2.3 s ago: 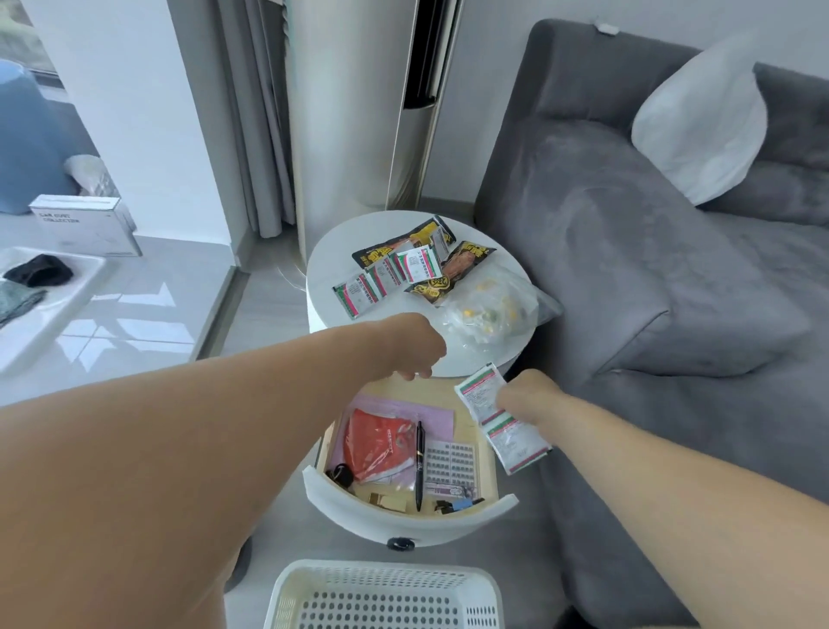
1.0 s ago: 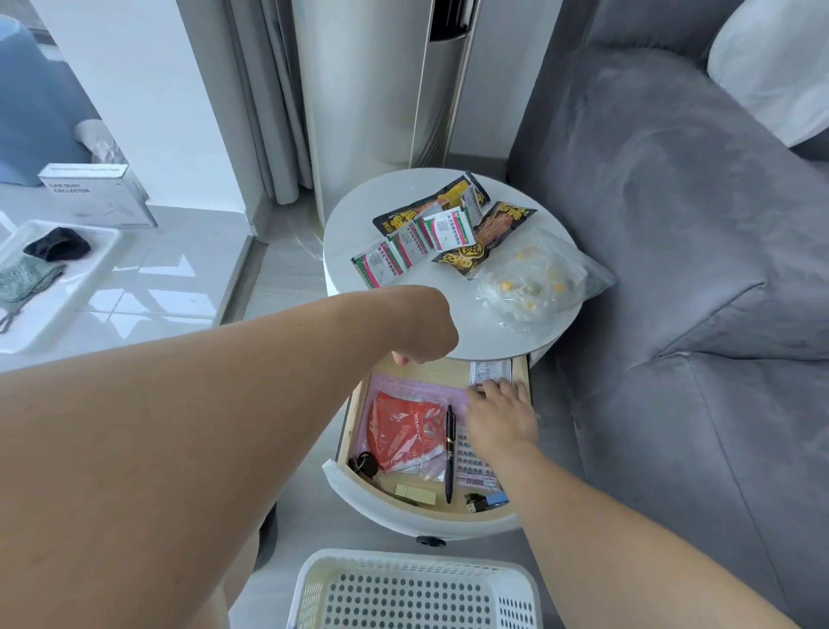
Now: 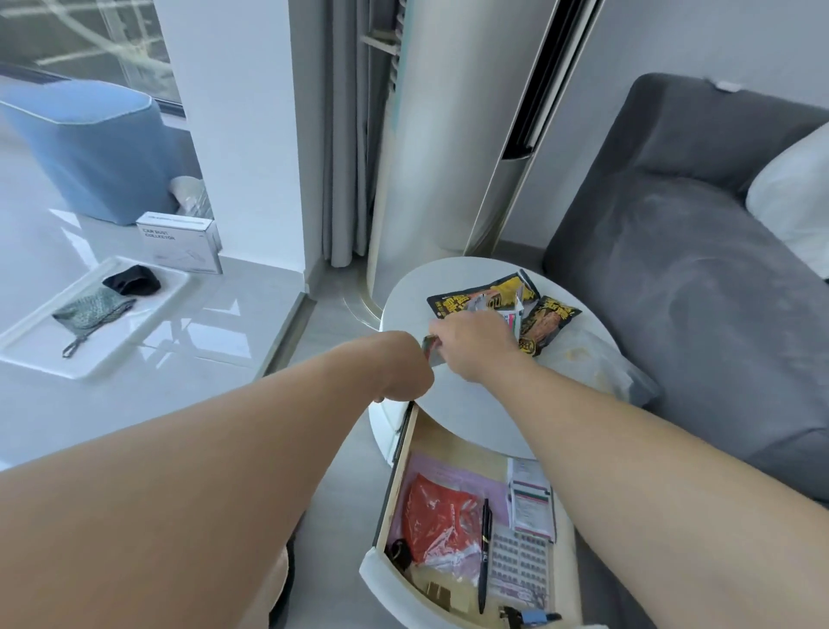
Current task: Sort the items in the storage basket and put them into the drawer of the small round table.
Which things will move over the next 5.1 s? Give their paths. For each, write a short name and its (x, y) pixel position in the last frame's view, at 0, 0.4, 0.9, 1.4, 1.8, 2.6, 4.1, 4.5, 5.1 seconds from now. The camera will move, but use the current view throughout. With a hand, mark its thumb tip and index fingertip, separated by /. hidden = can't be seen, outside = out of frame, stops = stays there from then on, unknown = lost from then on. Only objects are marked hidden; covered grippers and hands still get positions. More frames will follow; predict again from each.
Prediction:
long strip of white sachets with red and green stripes: (474, 329) (576, 294) (536, 430) (600, 450) (570, 422) (648, 438) (554, 417) (499, 482) (444, 444)
left hand: (410, 365)/(405, 376) (510, 363)/(482, 291) (557, 366)/(568, 363) (586, 365)/(643, 356) (570, 328)/(560, 287) (646, 380)/(629, 410) (547, 408)/(528, 409) (402, 514)/(391, 503) (398, 476)/(412, 482)
right hand: (449, 339)/(445, 339) (615, 253)/(606, 244) (800, 304)/(732, 355) (619, 375)/(589, 385) (584, 402)/(554, 389) (647, 368)/(641, 387) (563, 426)/(547, 425) (499, 490)/(501, 493) (472, 447)/(465, 468)

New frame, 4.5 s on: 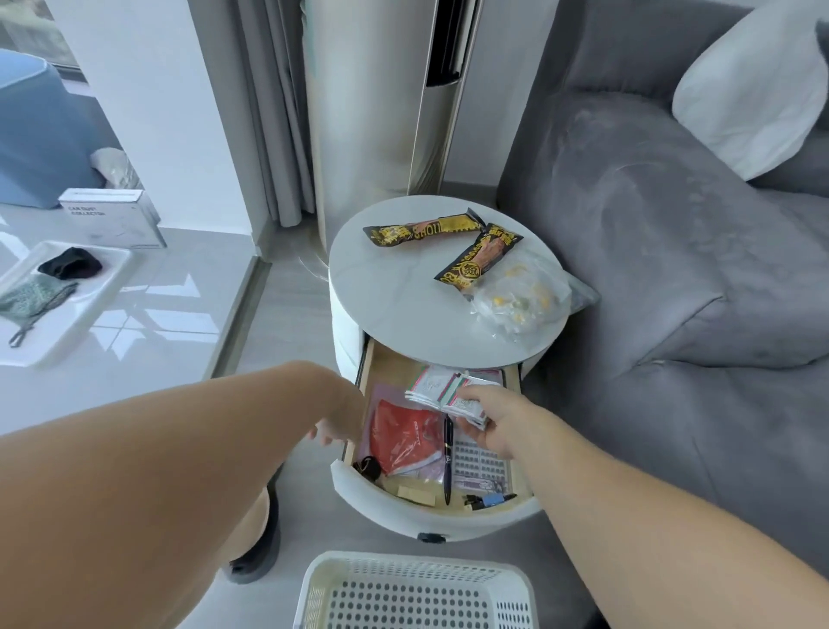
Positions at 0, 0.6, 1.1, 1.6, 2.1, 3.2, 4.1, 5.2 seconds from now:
long strip of white sachets with red and green stripes: (451, 393) (402, 372) (409, 374) (409, 374) (409, 374) (409, 374) (409, 374) hidden
small gold clip: hidden hidden hidden outside outside (492, 441) (478, 468) hidden
wooden drawer with curved white front: (437, 451) (437, 451) (437, 451) (437, 451) (437, 451) (437, 451) (438, 453) (445, 379)
left hand: (357, 427)/(350, 422) (357, 401)/(372, 405) (367, 398)/(377, 403) (490, 585)/(479, 606) (433, 608)/(434, 608) (377, 444)/(386, 457) (334, 445)/(328, 435) (360, 322)/(384, 323)
right hand: (450, 399)/(453, 403) (429, 371)/(424, 390) (451, 394)/(444, 394) (522, 555)/(533, 593) outside (506, 454)/(499, 451) (558, 478)/(568, 471) (541, 344)/(518, 356)

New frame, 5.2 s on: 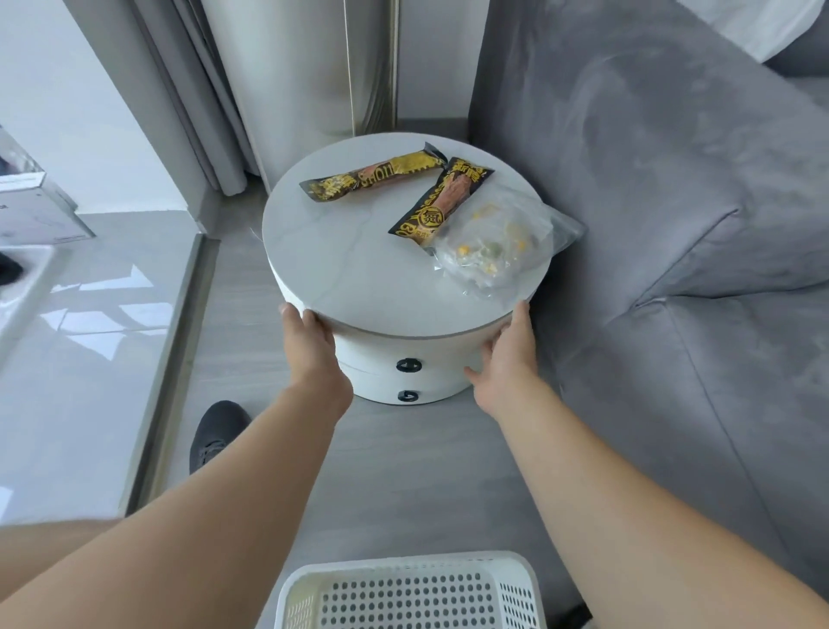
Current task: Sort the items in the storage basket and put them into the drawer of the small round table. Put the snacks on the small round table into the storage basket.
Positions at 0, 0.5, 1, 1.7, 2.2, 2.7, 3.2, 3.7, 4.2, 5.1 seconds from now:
white perforated storage basket: (411, 599) (411, 599) (411, 599) (465, 457) (488, 456) stops
clear plastic bag of snacks: (495, 240) (495, 240) (495, 240) (495, 240) (495, 240) (493, 239) (466, 350) (452, 507) (458, 456) (450, 461)
left hand: (296, 299)/(331, 295) (353, 306)/(349, 308) (341, 359)/(328, 352) (372, 437)/(369, 454) (403, 405)/(402, 429) (415, 308)/(438, 305) (442, 314)/(405, 301) (471, 473)/(461, 469) (393, 429)/(382, 413) (391, 442)/(401, 445)
right hand: (520, 297)/(498, 312) (490, 319)/(487, 323) (496, 374)/(492, 392) (546, 443)/(558, 429) (557, 457)/(578, 427) (507, 242)/(513, 284) (495, 394)/(506, 397) (464, 519)/(460, 402) (446, 433)/(451, 424) (475, 422)/(469, 411)

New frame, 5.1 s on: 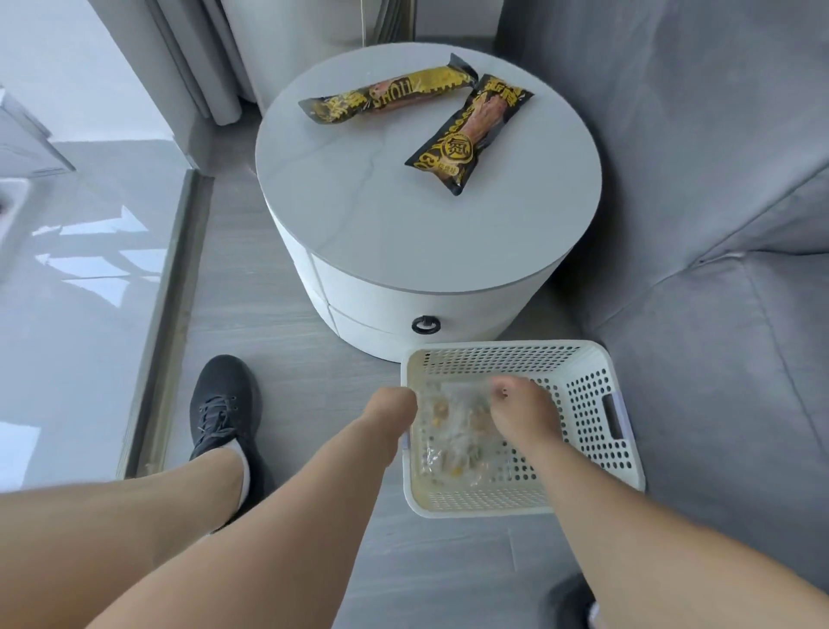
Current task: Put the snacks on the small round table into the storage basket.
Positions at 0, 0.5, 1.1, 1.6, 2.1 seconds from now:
slim black and yellow snack pack: (389, 92) (389, 92) (399, 96) (519, 288) (502, 423)
wide black and gold snack pack: (469, 132) (469, 132) (483, 236) (572, 391) (539, 440)
left hand: (401, 410)/(412, 414) (364, 179)/(384, 178) (397, 119)/(378, 97) (541, 309)/(510, 274) (515, 432)/(503, 389)
right hand: (493, 390)/(486, 377) (425, 181)/(424, 127) (463, 194)/(496, 170) (584, 360)/(575, 381) (539, 413)/(546, 434)

